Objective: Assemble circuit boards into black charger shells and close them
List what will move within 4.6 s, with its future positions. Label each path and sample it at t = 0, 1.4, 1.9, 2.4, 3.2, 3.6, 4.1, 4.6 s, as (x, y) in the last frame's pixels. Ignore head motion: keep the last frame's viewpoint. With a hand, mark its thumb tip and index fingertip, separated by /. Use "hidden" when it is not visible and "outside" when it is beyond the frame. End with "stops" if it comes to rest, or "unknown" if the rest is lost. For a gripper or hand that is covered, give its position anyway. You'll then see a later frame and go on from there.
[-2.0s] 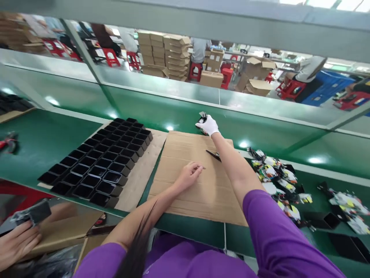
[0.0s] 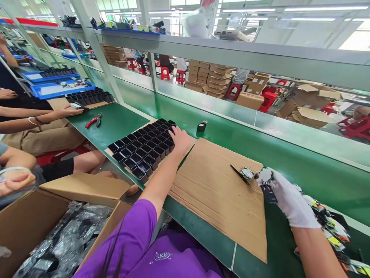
black charger shell: hidden (226, 198) (226, 189) (228, 190) (229, 196) (228, 200) stops
circuit board with black end cap: hidden (241, 195) (240, 194) (247, 200) (243, 203) (239, 204) (237, 205) (235, 205)
left hand: (187, 138)/(185, 133) (244, 202)/(236, 202) (233, 192)/(238, 188) (239, 201)/(243, 183) (237, 216)/(236, 190) (232, 217)/(237, 193) (232, 218)/(237, 195) (230, 213)/(237, 195)

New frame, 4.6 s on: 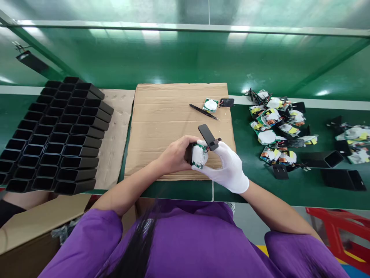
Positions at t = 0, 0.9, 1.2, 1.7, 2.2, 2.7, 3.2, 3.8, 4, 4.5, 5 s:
black charger shell: (190, 154) (193, 155) (194, 151) (209, 146) (204, 144) (202, 141) (194, 140) (174, 136) (174, 140) (179, 146) (158, 144)
circuit board with black end cap: (199, 156) (199, 158) (198, 152) (201, 145) (197, 142) (193, 137) (189, 136) stops
left hand: (198, 163)/(200, 143) (199, 167)/(199, 146) (202, 162)/(199, 141) (199, 153)/(204, 133) (203, 144)/(204, 132) (197, 140)/(199, 122) (196, 143)/(189, 124) (159, 112)/(191, 132) (161, 114)/(191, 133) (196, 148)/(188, 124) (157, 110)/(192, 126)
right hand: (194, 163)/(197, 144) (195, 164)/(196, 152) (190, 165)/(195, 135) (195, 151)/(195, 132) (194, 147)/(194, 128) (190, 152)/(195, 122) (196, 150)/(195, 123) (199, 145)/(195, 128) (198, 146)/(194, 131) (190, 153)/(192, 125) (182, 151)/(184, 122)

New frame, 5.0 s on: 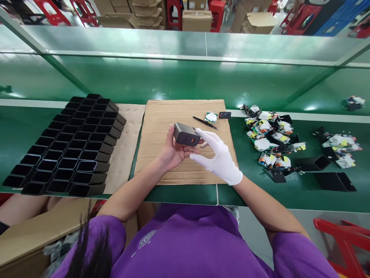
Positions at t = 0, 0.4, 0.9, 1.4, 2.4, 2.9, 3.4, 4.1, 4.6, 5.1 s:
black charger shell: (187, 135) (195, 132) (195, 136) (176, 85) (157, 78) stops
circuit board with black end cap: (195, 142) (195, 142) (196, 142) (190, 94) hidden hidden hidden hidden hidden hidden
circuit board with black end cap: (211, 117) (211, 117) (211, 117) (213, 117) (216, 115) (219, 125) (215, 136) (208, 150) (203, 149) (194, 140)
black charger shell: hidden hidden hidden hidden hidden hidden (172, 134) (194, 152) (191, 150) (186, 143)
circuit board with black end cap: (354, 103) (354, 103) (354, 103) (354, 103) (354, 103) (354, 103) (354, 103) (354, 103) (354, 103) (254, 99)
left hand: (169, 120)/(197, 133) (168, 123)/(198, 132) (202, 154)/(192, 134) (186, 132)/(183, 127) (183, 132)/(183, 132) (132, 108)/(121, 115) (176, 128)/(174, 128) (208, 158)/(207, 141) (206, 155)/(204, 140) (197, 143)/(193, 132)
right hand: (190, 154)/(193, 129) (193, 154)/(196, 128) (195, 151)/(196, 129) (185, 106)/(189, 90) (212, 118)/(211, 112) (222, 118)/(215, 123) (221, 126)/(211, 136) (202, 151)/(200, 140) (223, 126)/(211, 126) (246, 100)/(252, 95)

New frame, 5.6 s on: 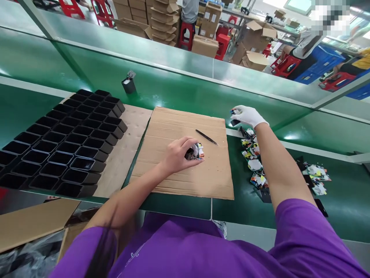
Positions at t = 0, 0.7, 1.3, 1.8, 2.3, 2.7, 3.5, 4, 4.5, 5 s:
circuit board with black end cap: (198, 151) (199, 153) (204, 160) stops
black charger shell: (190, 154) (189, 155) (194, 161) stops
circuit board with black end cap: (235, 115) (222, 126) stops
black tweezers: (206, 137) (207, 135) (239, 173) (239, 172) (241, 172) (242, 170) (243, 170) (244, 171) (240, 174) (242, 165)
left hand: (202, 157)/(198, 143) (205, 160)/(198, 144) (208, 168)/(204, 151) (212, 176)/(208, 157) (212, 175)/(208, 157) (212, 175)/(208, 155) stops
right hand: (231, 117)/(231, 115) (211, 138)/(208, 136) (227, 169)/(227, 170) (227, 169)/(225, 169) (229, 169)/(230, 169) (232, 169)/(234, 166) (232, 168)/(233, 167) (234, 169)/(236, 168) (229, 172)/(229, 171) (229, 159)/(227, 155)

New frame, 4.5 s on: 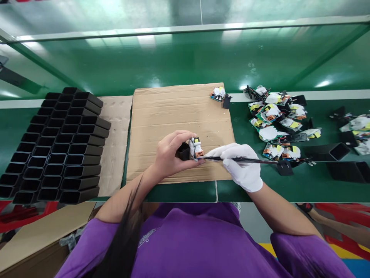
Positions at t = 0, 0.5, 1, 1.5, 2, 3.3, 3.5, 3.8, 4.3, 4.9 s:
circuit board with black end cap: (196, 148) (196, 147) (198, 143) (200, 145) (188, 133) (222, 133) (221, 135) (212, 147) (201, 158) (211, 146)
black charger shell: (183, 151) (183, 150) (186, 162) (188, 163) (182, 154) (182, 144) (179, 146) (185, 144) (188, 143) (189, 144)
black tweezers: (238, 160) (244, 144) (231, 139) (219, 136) (208, 132) stops
left hand: (205, 160)/(197, 138) (205, 161)/(195, 136) (202, 160)/(197, 133) (205, 162)/(198, 137) (189, 142)/(189, 127) (191, 157)/(190, 126) (187, 155)/(189, 129) (192, 150)/(191, 130) (193, 153)/(190, 129) (198, 145)/(192, 138)
right hand: (223, 159)/(222, 158) (226, 138)/(223, 134) (206, 150)/(204, 126) (198, 157)/(201, 128) (196, 171)/(196, 125) (231, 130)/(225, 120) (233, 131)/(223, 122) (226, 144)/(209, 131) (212, 158)/(197, 142) (219, 147)/(211, 132)

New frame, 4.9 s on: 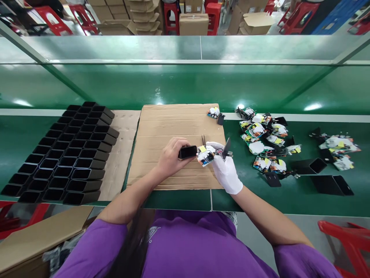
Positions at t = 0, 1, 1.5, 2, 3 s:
circuit board with black end cap: (206, 154) (203, 164) (207, 160) (208, 162) (206, 163)
black charger shell: (187, 152) (191, 174) (195, 160) stops
left hand: (195, 154)/(190, 147) (200, 170)/(203, 161) (203, 172)/(201, 149) (201, 174)/(205, 149) (201, 174)/(206, 150)
right hand: (212, 154)/(206, 143) (202, 180)/(195, 154) (202, 172)/(204, 149) (203, 177)/(208, 149) (198, 178)/(204, 151)

